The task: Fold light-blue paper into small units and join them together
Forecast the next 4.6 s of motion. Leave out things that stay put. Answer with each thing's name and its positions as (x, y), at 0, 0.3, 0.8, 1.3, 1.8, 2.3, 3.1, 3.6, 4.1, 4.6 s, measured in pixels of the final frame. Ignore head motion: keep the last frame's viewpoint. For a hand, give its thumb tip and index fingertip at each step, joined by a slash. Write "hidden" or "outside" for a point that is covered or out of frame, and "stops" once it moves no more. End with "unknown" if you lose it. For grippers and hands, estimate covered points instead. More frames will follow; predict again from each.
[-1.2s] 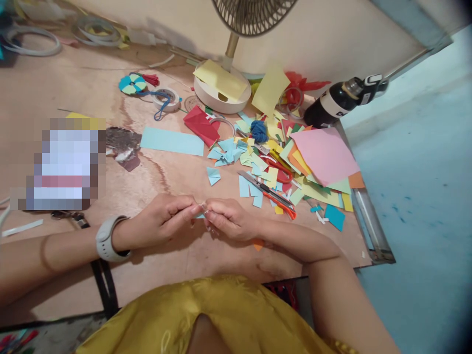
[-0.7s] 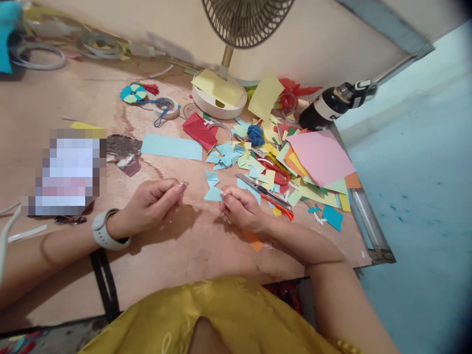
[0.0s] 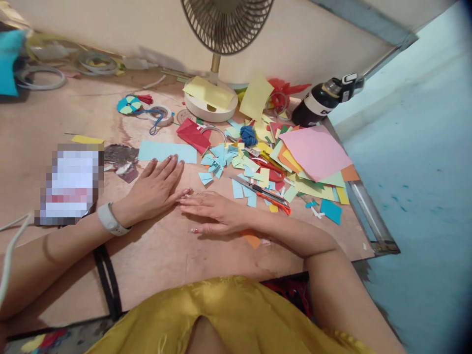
light-blue paper strip: (168, 151) (168, 151) (168, 151) (171, 154) (185, 205) (190, 212) (179, 215) stops
left hand: (185, 189)/(184, 163) (184, 191)/(185, 168) (189, 195)/(183, 165) (193, 163)/(182, 140) (192, 217)/(195, 184) (182, 220)/(197, 192) (187, 254)/(197, 214) (187, 252)/(200, 217) stops
right hand: (194, 231)/(178, 216) (198, 196)/(191, 184) (202, 190)/(197, 176) (200, 192)/(194, 177) (196, 224)/(187, 197) (203, 204)/(188, 196) (203, 219)/(206, 216) (199, 214)/(210, 211) (199, 211)/(210, 211) (200, 210)/(211, 211)

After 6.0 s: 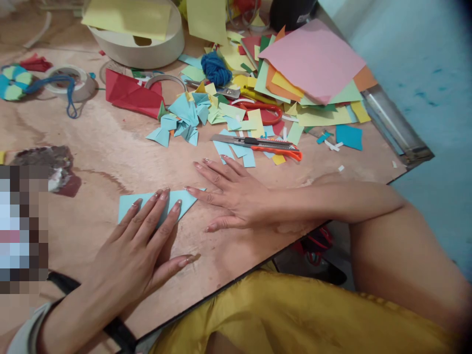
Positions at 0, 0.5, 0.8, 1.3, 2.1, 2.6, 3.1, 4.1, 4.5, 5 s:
light-blue paper strip: (156, 206) (158, 206) (158, 204) (170, 205) (170, 186) (190, 188) (188, 188) (189, 182) (183, 189) (181, 194)
left hand: (185, 253)/(181, 206) (188, 256)/(183, 205) (193, 253)/(194, 204) (201, 249)/(198, 203) (162, 249)/(163, 211) (189, 263)/(179, 212) (160, 214)/(175, 203) (165, 213)/(180, 193) stops
right hand: (207, 229)/(185, 191) (212, 230)/(191, 189) (212, 231)/(191, 190) (212, 227)/(191, 188) (217, 257)/(194, 215) (207, 187)/(206, 170) (204, 175)/(196, 151) (204, 173)/(198, 145) (209, 184)/(193, 184) (206, 205)/(193, 210)

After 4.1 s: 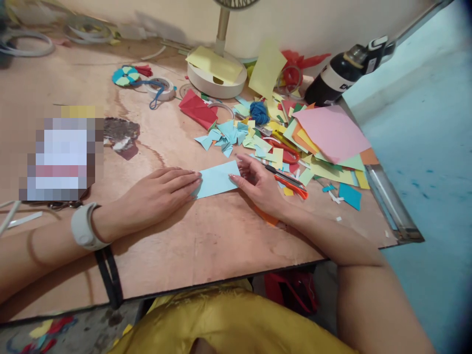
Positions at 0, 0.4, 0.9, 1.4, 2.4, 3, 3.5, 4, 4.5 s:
light-blue paper strip: (217, 180) (211, 183) (207, 187) (206, 186) (206, 186) stops
right hand: (232, 177)/(234, 156) (233, 186)/(220, 182) (223, 203)/(212, 202) (218, 203)/(212, 201) (216, 208)/(210, 204) (212, 206)/(209, 181) (212, 206)/(209, 178) stops

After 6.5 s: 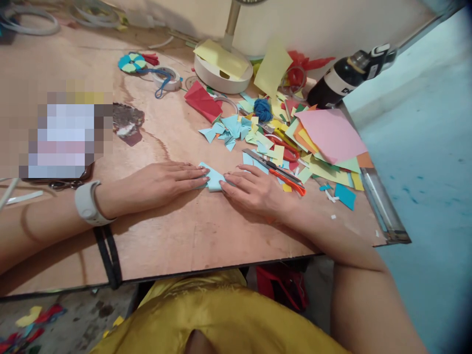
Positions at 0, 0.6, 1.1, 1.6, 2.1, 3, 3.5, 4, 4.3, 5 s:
left hand: (185, 185)/(211, 184) (185, 187)/(210, 185) (188, 185)/(214, 182) (186, 187)/(213, 185) (188, 186)/(213, 187) (186, 187)/(212, 187) (188, 187)/(213, 186) (189, 188)/(213, 186) (189, 190)/(211, 189) (199, 194)/(213, 191)
right hand: (229, 193)/(217, 189) (225, 187)/(225, 187) (217, 178)/(227, 179) (214, 175)/(226, 176) (215, 175)/(227, 177) (216, 172)/(227, 173) (218, 185)/(220, 154) (225, 185)/(220, 150) (235, 183)/(223, 148) (236, 180)/(225, 144)

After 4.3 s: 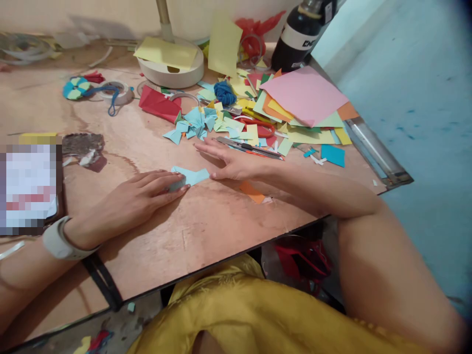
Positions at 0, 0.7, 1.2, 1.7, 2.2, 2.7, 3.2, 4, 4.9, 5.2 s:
light-blue paper strip: (190, 177) (187, 179) (182, 179) (194, 150) (195, 162) (189, 174) stops
orange utility knife: (256, 150) (256, 150) (256, 150) (244, 146) (246, 144) (233, 161) (231, 167) (225, 174) (221, 176) (220, 177)
left hand: (167, 200)/(190, 192) (178, 201)/(193, 193) (168, 194)/(183, 171) (187, 187)/(188, 148) (188, 196)/(198, 165) (182, 209)/(192, 172) (184, 212)/(194, 173) stops
right hand: (213, 178)/(191, 148) (215, 175)/(193, 143) (215, 169)/(195, 144) (250, 152)/(241, 143) (249, 151)/(240, 146) (243, 163)/(227, 159) (239, 170)/(220, 165) (232, 178)/(213, 173) (225, 180)/(211, 176) (225, 181)/(211, 178)

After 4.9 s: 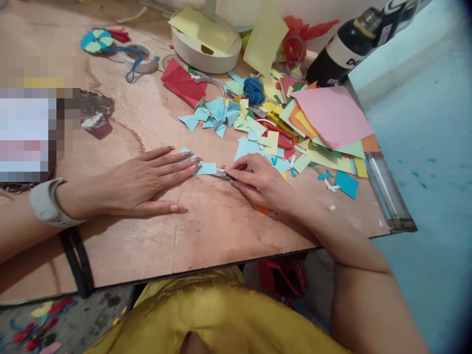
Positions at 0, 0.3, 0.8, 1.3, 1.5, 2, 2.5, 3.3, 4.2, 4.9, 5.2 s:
light-blue paper strip: (200, 166) (201, 168) (200, 167) (196, 170) (190, 169) (191, 168) (191, 168) (191, 167) (194, 169) stops
orange utility knife: (231, 177) (230, 177) (225, 177) (223, 179) (223, 178) (222, 180) (226, 182) (218, 182) (268, 166) (276, 166) (279, 166)
left hand: (182, 208)/(205, 167) (182, 209)/(205, 167) (180, 210)/(203, 167) (177, 193)/(199, 167) (179, 165)/(185, 162) (185, 168)/(186, 164) (185, 169)/(186, 164) (183, 169)/(186, 165) (183, 168)/(185, 164) (183, 172)/(184, 165) (183, 174)/(186, 172)
right hand: (234, 182)/(220, 174) (234, 182)/(219, 175) (230, 182)/(216, 175) (229, 182)/(218, 176) (228, 183)/(217, 176) (226, 184)/(215, 177) (231, 187)/(219, 181) (220, 185)/(209, 180) (228, 167)/(233, 163) (239, 141)/(249, 140) (198, 173)/(212, 167)

